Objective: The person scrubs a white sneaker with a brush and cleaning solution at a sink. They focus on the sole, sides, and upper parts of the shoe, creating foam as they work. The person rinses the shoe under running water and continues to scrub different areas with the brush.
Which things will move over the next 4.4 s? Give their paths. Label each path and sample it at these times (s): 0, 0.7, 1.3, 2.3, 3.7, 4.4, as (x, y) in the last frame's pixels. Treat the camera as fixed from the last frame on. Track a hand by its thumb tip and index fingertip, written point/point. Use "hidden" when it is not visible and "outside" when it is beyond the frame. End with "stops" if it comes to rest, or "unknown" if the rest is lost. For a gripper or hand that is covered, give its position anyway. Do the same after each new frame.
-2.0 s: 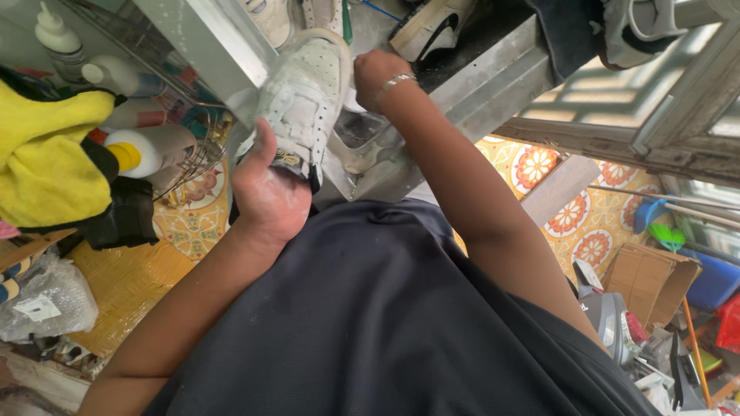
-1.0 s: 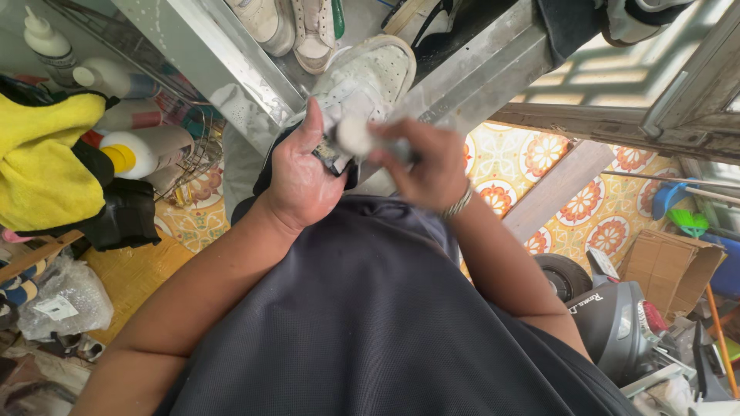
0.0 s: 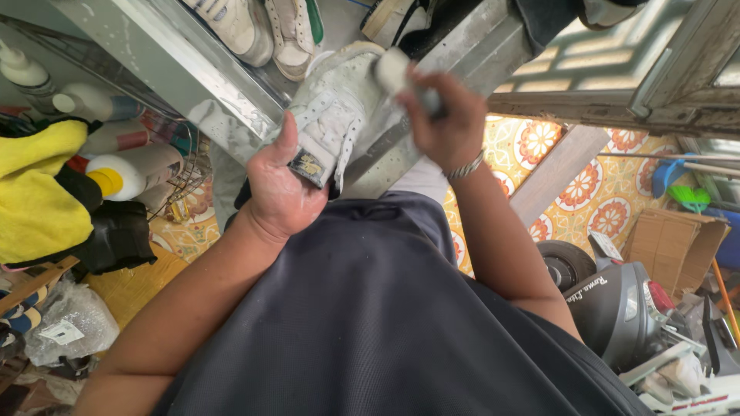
white sneaker with black swoosh: (330, 116) (337, 109) (341, 113) (341, 118) (336, 91) (339, 96)
white scrub brush with grey grip: (407, 81) (388, 116) (383, 131) (404, 124) (389, 107) (411, 64)
left hand: (284, 111)/(335, 93) (288, 101)/(339, 88) (287, 98)/(344, 91) (289, 99)/(345, 93) (275, 107)/(323, 79) (253, 92)/(319, 80)
right hand: (391, 100)/(404, 94) (394, 120)/(411, 109) (391, 134)/(407, 120) (399, 139)/(408, 117) (385, 121)/(404, 106) (398, 93)/(417, 77)

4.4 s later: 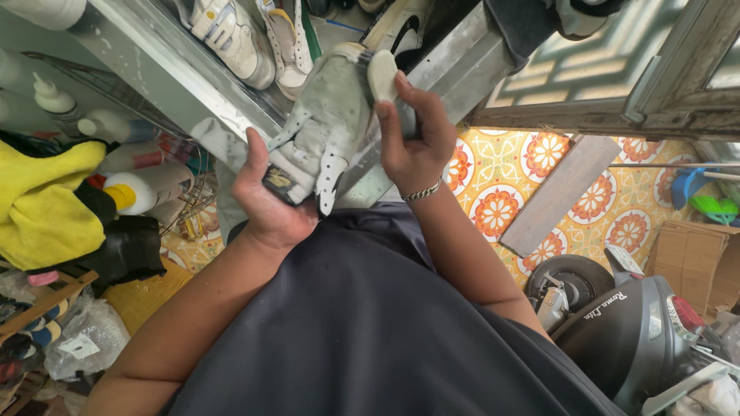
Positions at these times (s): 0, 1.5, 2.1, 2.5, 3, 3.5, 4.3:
white sneaker with black swoosh: (324, 125) (305, 130) (273, 155) (271, 162) (277, 161) (274, 152) (274, 150)
white scrub brush with grey grip: (390, 92) (356, 146) (363, 119) (362, 130) (389, 116) (337, 145) (376, 131)
left hand: (244, 127)/(306, 111) (241, 134)/(304, 117) (318, 191)/(322, 159) (329, 199)/(328, 160) (330, 198)/(331, 151) (326, 195)/(336, 149) (322, 194)/(339, 157)
right hand: (381, 119)/(396, 104) (379, 115)/(395, 103) (365, 131)/(374, 115) (365, 140)/(371, 122) (379, 127)/(382, 110) (352, 157)/(356, 139) (370, 137)/(378, 122)

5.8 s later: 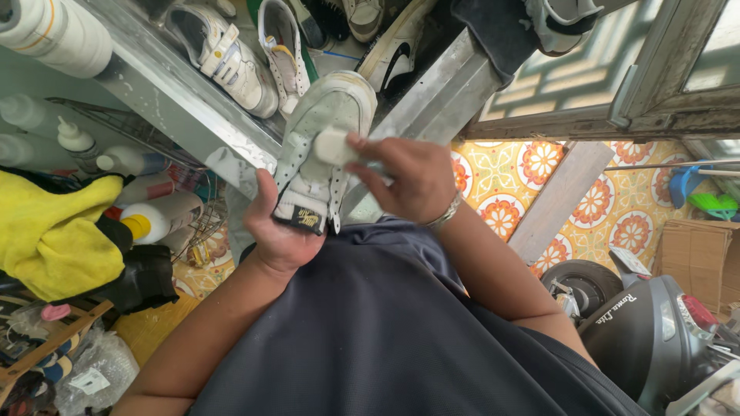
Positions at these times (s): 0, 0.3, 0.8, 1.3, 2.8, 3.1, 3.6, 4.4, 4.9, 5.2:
white sneaker with black swoosh: (320, 150) (317, 142) (304, 135) (300, 142) (273, 139) (315, 140) (325, 132) (324, 137) (322, 138) (315, 140)
white scrub brush with grey grip: (349, 153) (348, 153) (351, 148) (323, 154) (355, 92) (335, 147) (326, 163) (321, 193) (355, 165) (358, 165)
left hand: (256, 171)/(315, 140) (239, 161)/(316, 134) (182, 141)/(275, 101) (172, 131)/(248, 80) (295, 208)/(274, 191) (330, 194)/(314, 154) (337, 199)/(314, 163) (342, 206)/(315, 166) (347, 210)/(308, 178) (343, 219)/(313, 154)
right hand: (371, 155)/(374, 135) (357, 161)/(362, 144) (352, 159)/(357, 139) (320, 177)/(323, 157) (362, 119)/(353, 86) (340, 164)/(336, 139) (330, 173)/(335, 156) (334, 191)/(334, 168) (351, 178)/(354, 159) (353, 180)/(358, 161)

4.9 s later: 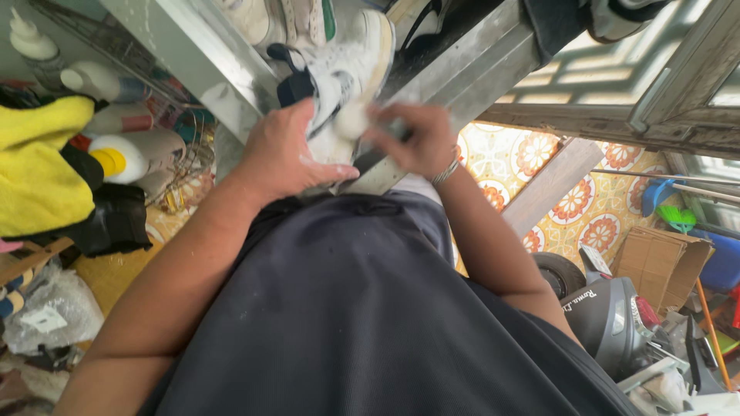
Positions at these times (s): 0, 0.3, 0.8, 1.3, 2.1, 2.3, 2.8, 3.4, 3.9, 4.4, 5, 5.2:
white sneaker with black swoosh: (338, 87) (331, 87) (325, 82) (332, 71) (343, 74) (331, 70) (341, 77) (362, 87) (350, 76) (313, 68) (257, 89) (264, 75)
white scrub brush with grey grip: (370, 124) (373, 124) (388, 137) (373, 167) (377, 174) (410, 137) (419, 131) (438, 107) (415, 105) (328, 126) (302, 118) (267, 120)
left hand: (353, 172)/(315, 130) (348, 181)/(327, 102) (369, 172)/(337, 116) (375, 169)/(350, 100) (368, 163)/(355, 100) (370, 158)/(342, 132) (380, 153)/(357, 134) (386, 134)/(374, 89) (326, 93)/(340, 81) (250, 83)/(280, 65) (183, 120)/(210, 100) (190, 112)/(218, 87)
right hand: (363, 137)/(370, 117) (366, 140)/(375, 119) (378, 152)/(385, 132) (379, 174)/(386, 153) (386, 172)/(396, 153) (401, 145)/(413, 132) (408, 143)/(418, 130) (420, 122)/(437, 108) (399, 119)/(421, 101) (336, 131)/(349, 102) (298, 132)/(301, 105) (287, 130)/(293, 101)

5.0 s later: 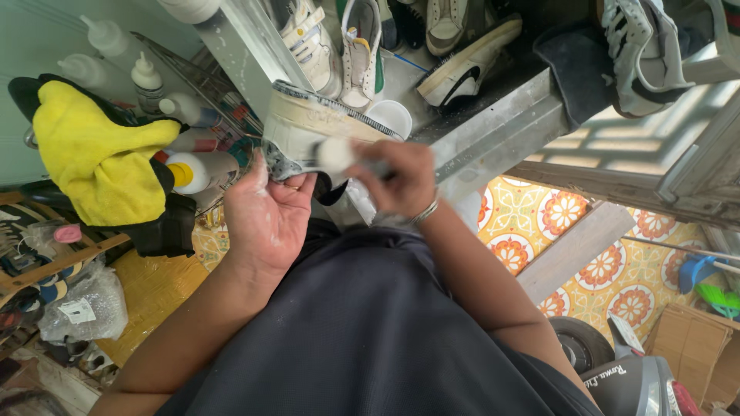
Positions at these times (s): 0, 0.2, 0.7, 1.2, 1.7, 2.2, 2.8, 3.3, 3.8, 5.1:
white sneaker with black swoosh: (318, 133) (326, 123) (318, 132) (459, 89) (446, 5) outside (436, 1) outside stops
white scrub brush with grey grip: (353, 159) (324, 158) (394, 144) (425, 92) (452, 45) (477, 3) (472, 0) outside outside outside
left hand: (257, 152)/(280, 138) (265, 146)/(289, 129) (268, 143)/(289, 129) (409, 195)/(418, 192) outside outside outside outside outside outside
right hand: (347, 170)/(353, 149) (338, 167)/(348, 146) (385, 154)/(397, 139) (451, 110)/(416, 92) (459, 42)/(438, 35) (433, 13)/(446, 22) (426, 17)/(454, 30) (420, 21)/(458, 6) (444, 2)/(465, 4) outside

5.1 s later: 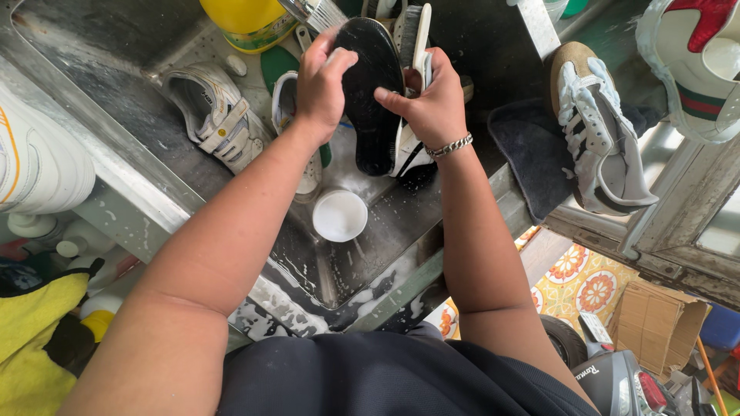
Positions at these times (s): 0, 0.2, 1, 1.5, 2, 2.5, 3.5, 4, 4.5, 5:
white sneaker with black swoosh: (372, 92) (374, 87) (391, 94) (388, 72) (386, 64) (387, 62) (392, 45) (387, 34) (382, 70) (288, 105)
white scrub brush with grey grip: (422, 55) (426, 54) (462, 57) (455, 68) (424, 69) (431, 68) (448, 32) (501, 46) (496, 53) hidden
left hand: (349, 53)/(360, 32) (352, 58)/(356, 28) (351, 29)/(385, 46) (357, 64)/(363, 80) (357, 48)/(365, 36) (358, 43)/(369, 29) (343, 9)/(376, 27) (349, 2)/(382, 3) (363, 27)/(353, 37) (204, 35)/(250, 26)
right hand: (378, 92)/(404, 66) (379, 97)/(406, 66) (421, 61)/(441, 65) (434, 48)/(436, 65) (399, 59)/(400, 69) (400, 64)/(412, 67) (428, 45)/(408, 39) (444, 47)/(467, 48) (463, 36)/(476, 29) (368, 141)/(374, 117)

